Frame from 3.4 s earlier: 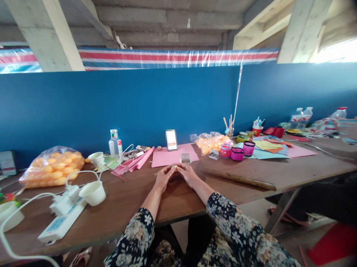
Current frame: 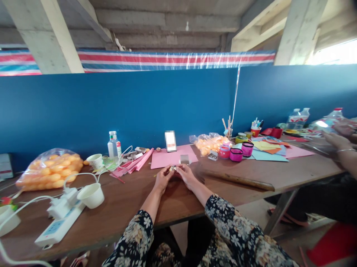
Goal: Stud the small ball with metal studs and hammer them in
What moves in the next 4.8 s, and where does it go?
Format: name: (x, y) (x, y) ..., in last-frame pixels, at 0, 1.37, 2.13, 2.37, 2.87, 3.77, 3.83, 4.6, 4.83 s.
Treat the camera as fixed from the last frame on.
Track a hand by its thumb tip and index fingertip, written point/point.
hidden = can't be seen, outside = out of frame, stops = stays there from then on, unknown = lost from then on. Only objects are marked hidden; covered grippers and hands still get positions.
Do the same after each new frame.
small yellow ball with metal studs: (172, 169) (165, 168) (169, 169) stops
left hand: (174, 171)/(173, 164) (163, 166)/(167, 166) (170, 168)/(170, 164) (172, 169)/(170, 164) (173, 170)/(171, 164) (174, 172)/(171, 164) (174, 172)/(171, 164) (172, 170)/(170, 165) (170, 169)/(169, 164)
right hand: (176, 168)/(176, 167) (186, 156)/(185, 158) (183, 165)/(183, 164) (183, 165)/(182, 164) unknown

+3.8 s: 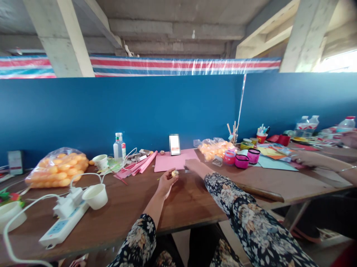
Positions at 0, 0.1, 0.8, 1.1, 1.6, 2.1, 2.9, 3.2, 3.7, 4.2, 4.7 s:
right hand: (188, 170)/(186, 167) (187, 170)/(186, 167) (187, 170)/(186, 167) (185, 164)/(183, 163) (180, 171)/(180, 172) (180, 173)/(179, 175) stops

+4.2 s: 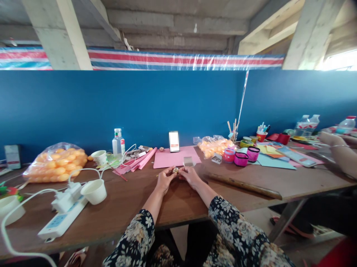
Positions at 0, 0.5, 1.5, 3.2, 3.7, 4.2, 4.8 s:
left hand: (178, 173)/(176, 166) (178, 173)/(176, 166) (178, 175)/(177, 167) (171, 168)/(172, 165) stops
right hand: (178, 171)/(179, 173) (178, 171)/(179, 172) (179, 170)/(180, 171) (192, 163)/(191, 163) (189, 165)/(190, 162) (188, 165)/(189, 163) (186, 165)/(187, 163)

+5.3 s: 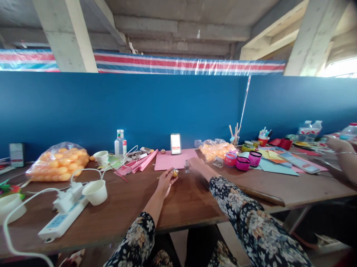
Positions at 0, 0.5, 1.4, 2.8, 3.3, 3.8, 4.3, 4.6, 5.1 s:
right hand: (190, 168)/(189, 165) (192, 167)/(191, 168) (188, 165)/(187, 166) (179, 174)/(179, 175) stops

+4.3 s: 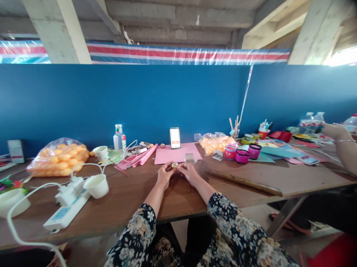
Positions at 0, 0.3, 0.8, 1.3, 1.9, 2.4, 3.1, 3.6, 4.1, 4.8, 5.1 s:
left hand: (178, 169)/(174, 161) (178, 169)/(174, 161) (178, 169)/(173, 160) (178, 169)/(174, 161) (178, 169)/(174, 162) (177, 166)/(175, 161) (177, 166)/(177, 162) (175, 165)/(176, 161) (175, 165)/(177, 161) (168, 161)/(171, 163) (169, 162)/(172, 163)
right hand: (178, 167)/(178, 168) (178, 167)/(178, 169) (177, 167)/(177, 168) (177, 167)/(178, 169) (177, 166)/(178, 168) (178, 165)/(179, 168) (178, 166)/(178, 165) (181, 162)/(179, 164) (180, 164)/(179, 163) (189, 152)/(188, 153) (189, 162)/(188, 162)

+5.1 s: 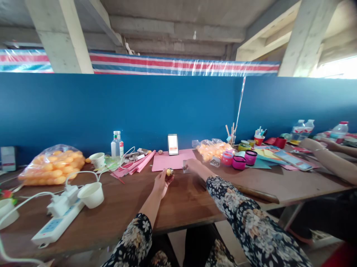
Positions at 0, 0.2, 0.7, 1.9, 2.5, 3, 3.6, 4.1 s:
left hand: (167, 169)/(170, 171) (167, 169)/(170, 171) (167, 169)/(170, 171) (169, 170)/(170, 168) (174, 176)/(171, 167) stops
right hand: (187, 169)/(186, 169) (186, 171)/(185, 169) (186, 171)/(185, 168) (184, 166)/(183, 166) (177, 172)/(177, 172) (176, 174)/(175, 175) stops

